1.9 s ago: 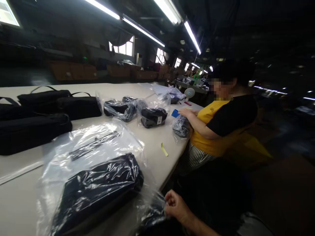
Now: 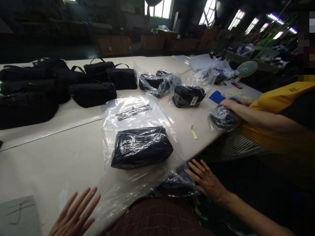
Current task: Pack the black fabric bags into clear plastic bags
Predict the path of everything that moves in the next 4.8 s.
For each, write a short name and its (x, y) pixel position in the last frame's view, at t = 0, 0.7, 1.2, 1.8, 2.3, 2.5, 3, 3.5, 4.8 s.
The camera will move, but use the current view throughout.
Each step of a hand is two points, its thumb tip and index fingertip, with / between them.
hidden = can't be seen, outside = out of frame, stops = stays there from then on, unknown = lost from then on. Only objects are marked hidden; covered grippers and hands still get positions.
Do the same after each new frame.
black fabric bag wrapped in clear plastic: (141, 147) (140, 143) (143, 147) (144, 142) (142, 137) (143, 138) (143, 139) (144, 140) (144, 137)
right hand: (198, 180)/(188, 172) (193, 148)/(188, 146) unknown

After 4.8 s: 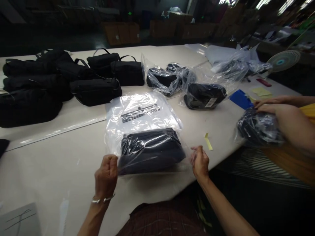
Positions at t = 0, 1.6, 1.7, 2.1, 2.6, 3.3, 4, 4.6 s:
right hand: (200, 146)/(192, 149) (180, 134)/(183, 143) (180, 134)/(182, 142) (155, 158)/(148, 154) (166, 213)/(153, 178) (186, 162)/(177, 155) (188, 172)/(190, 173) (184, 148)/(179, 137)

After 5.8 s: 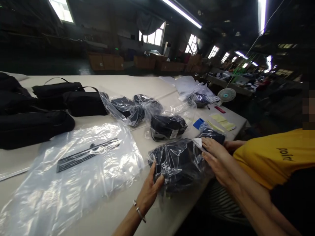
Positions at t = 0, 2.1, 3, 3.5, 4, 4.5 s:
black fabric bag wrapped in clear plastic: (177, 164) (173, 172) (178, 159) (173, 163) (164, 168) (163, 164)
left hand: (162, 175)/(155, 160) (155, 179)/(162, 175) (154, 170)/(140, 152) (169, 156)/(164, 139) (174, 153)/(178, 150) (182, 173)/(187, 164)
right hand: (203, 153)/(200, 146) (192, 159)/(192, 159) (201, 150)/(204, 146) (201, 147)/(201, 145) (199, 144)/(196, 144) (179, 182)/(179, 174)

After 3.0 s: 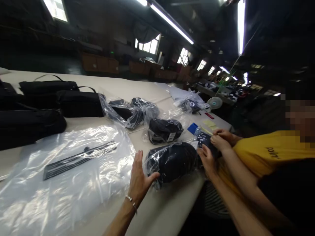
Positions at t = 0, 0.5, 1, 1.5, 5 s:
black fabric bag wrapped in clear plastic: (173, 163) (169, 168) (160, 173) (159, 169) (172, 147)
black fabric bag with handle: (30, 127) (30, 127) (30, 127) (30, 127) (26, 135)
left hand: (156, 172)/(142, 154) (170, 157)/(164, 141) (174, 154)/(177, 152) (181, 174)/(186, 165) outside
right hand: (198, 151)/(200, 147) (197, 149)/(196, 147) (195, 146)/(192, 147) (177, 185)/(176, 176) unknown

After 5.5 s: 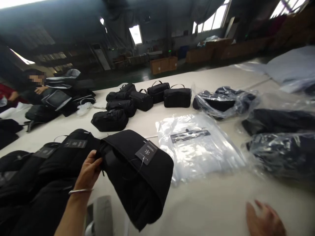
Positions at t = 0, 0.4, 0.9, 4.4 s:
black fabric bag with handle: (138, 176) (177, 213) outside (209, 219)
left hand: (107, 158)/(100, 155) (152, 190)/(141, 185) (199, 221)/(185, 218) unknown
right hand: (249, 202)/(252, 198) (246, 205)/(232, 184) outside/(232, 216) (206, 156)/(203, 153)

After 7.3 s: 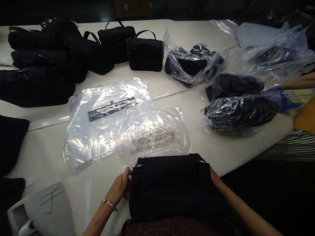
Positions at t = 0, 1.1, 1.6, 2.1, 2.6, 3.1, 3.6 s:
black fabric bag with handle: (171, 187) (173, 160) (166, 166) (167, 162) (168, 157) stops
single clear plastic bag: (155, 134) (168, 124) (173, 119) (173, 119) (174, 119) (178, 113) (167, 113)
left hand: (131, 166)/(135, 177) (111, 152)/(129, 149) (126, 167)/(129, 163) (124, 158)/(125, 153) (154, 126)/(155, 111) (151, 118)/(152, 118) (125, 126)/(124, 125)
right hand: (198, 162)/(195, 164) (207, 146)/(203, 145) (209, 140)/(206, 140) (193, 143)/(193, 143) (201, 140)/(198, 145) (204, 139)/(198, 138) (209, 132)/(207, 134)

